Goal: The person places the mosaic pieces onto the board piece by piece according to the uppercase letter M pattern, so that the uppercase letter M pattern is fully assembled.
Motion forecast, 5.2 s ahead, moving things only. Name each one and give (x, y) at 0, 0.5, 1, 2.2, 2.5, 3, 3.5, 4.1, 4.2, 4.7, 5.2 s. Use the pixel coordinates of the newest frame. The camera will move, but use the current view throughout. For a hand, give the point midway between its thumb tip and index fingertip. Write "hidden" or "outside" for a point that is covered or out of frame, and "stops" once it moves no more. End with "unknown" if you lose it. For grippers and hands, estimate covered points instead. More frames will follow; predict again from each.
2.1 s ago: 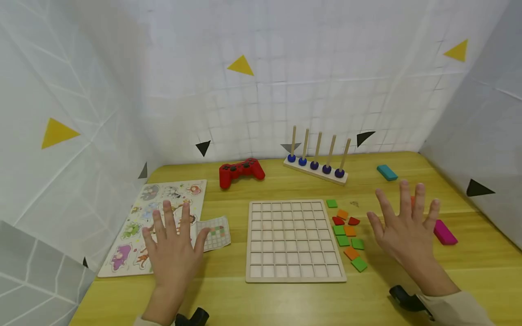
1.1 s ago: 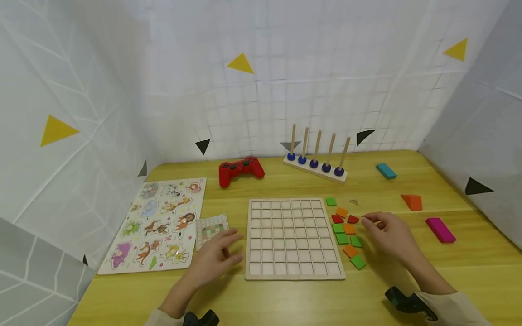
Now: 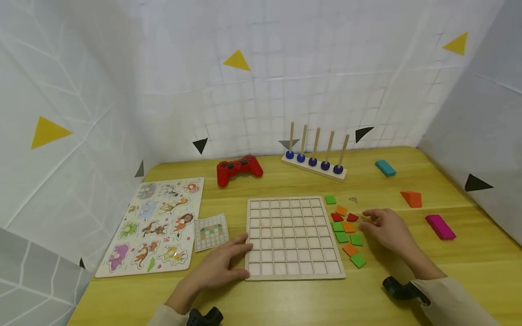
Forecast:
red quarter-circle mosaic piece: (352, 217) (352, 217) (354, 212) (346, 205) (316, 208) (280, 216) (266, 223) stops
right hand: (366, 220) (358, 217) (355, 214) (348, 207) (320, 210) (284, 218) (271, 224) stops

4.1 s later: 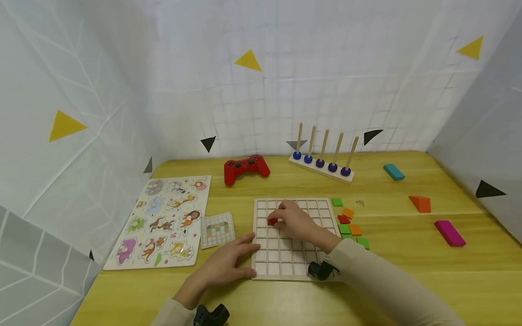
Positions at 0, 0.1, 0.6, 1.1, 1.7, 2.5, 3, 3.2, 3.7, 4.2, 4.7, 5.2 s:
green square mosaic piece: (337, 201) (337, 201) (337, 201) (337, 201) (337, 201) (337, 201) (337, 201) (337, 201) (337, 200) (347, 198) (354, 201) (353, 202)
right hand: (277, 224) (277, 224) (279, 223) (279, 222) (278, 223) (348, 206) (356, 211) (352, 209) (340, 203) (352, 201) (360, 201) (359, 203)

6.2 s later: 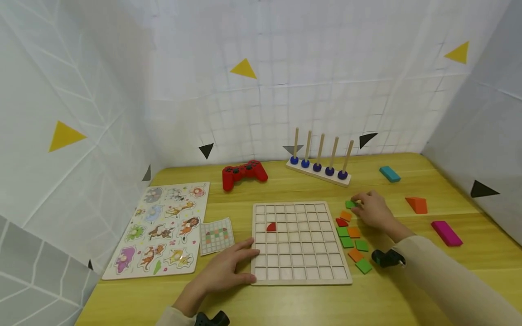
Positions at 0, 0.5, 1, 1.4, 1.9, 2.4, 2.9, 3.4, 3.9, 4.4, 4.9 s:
green square mosaic piece: (350, 205) (350, 205) (351, 205) (350, 205) (338, 201) (311, 214) (293, 222) (286, 225) stops
right hand: (357, 205) (358, 206) (357, 206) (357, 206) (344, 203) (317, 216) (300, 223) (292, 225) (290, 226) stops

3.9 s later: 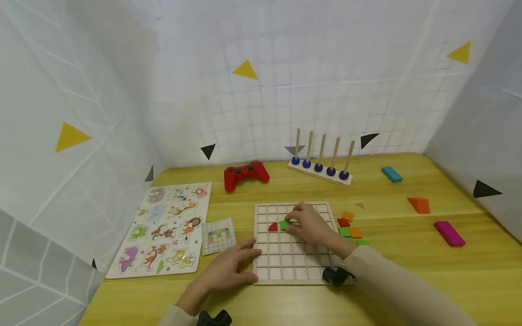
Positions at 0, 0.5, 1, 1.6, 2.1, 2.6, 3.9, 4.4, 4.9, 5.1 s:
right hand: (291, 226) (289, 227) (289, 228) (291, 228) (291, 228) (305, 222) (361, 219) (354, 216) stops

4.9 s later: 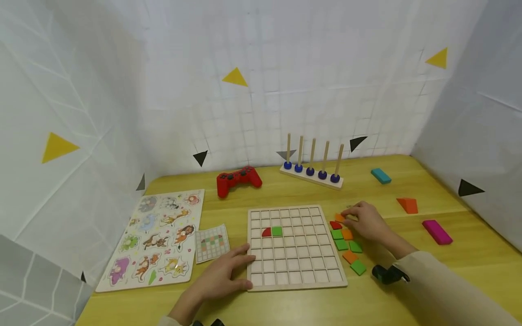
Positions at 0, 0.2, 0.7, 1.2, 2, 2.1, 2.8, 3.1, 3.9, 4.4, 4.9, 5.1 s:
orange square mosaic piece: (339, 217) (340, 217) (341, 217) (340, 217) (336, 214) (334, 214) (321, 216) (316, 218) (298, 226) (292, 230) stops
right hand: (347, 218) (348, 218) (349, 218) (348, 219) (344, 216) (342, 216) (329, 218) (324, 219) (306, 228) (300, 231) stops

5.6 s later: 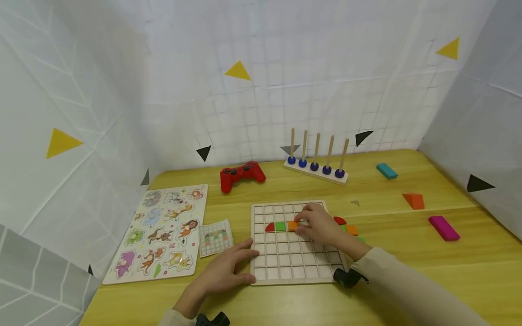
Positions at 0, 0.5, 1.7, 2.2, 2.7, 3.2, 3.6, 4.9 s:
green square mosaic piece: (341, 230) (341, 230) (341, 230) (341, 230) (341, 230) (348, 227) (353, 222) (360, 218)
orange square mosaic piece: (352, 229) (352, 229) (352, 229) (352, 229) (356, 230) (359, 231) (362, 231) (366, 230)
right hand: (301, 227) (299, 226) (325, 214) (346, 223) (350, 229) (356, 225) (362, 224) (370, 218)

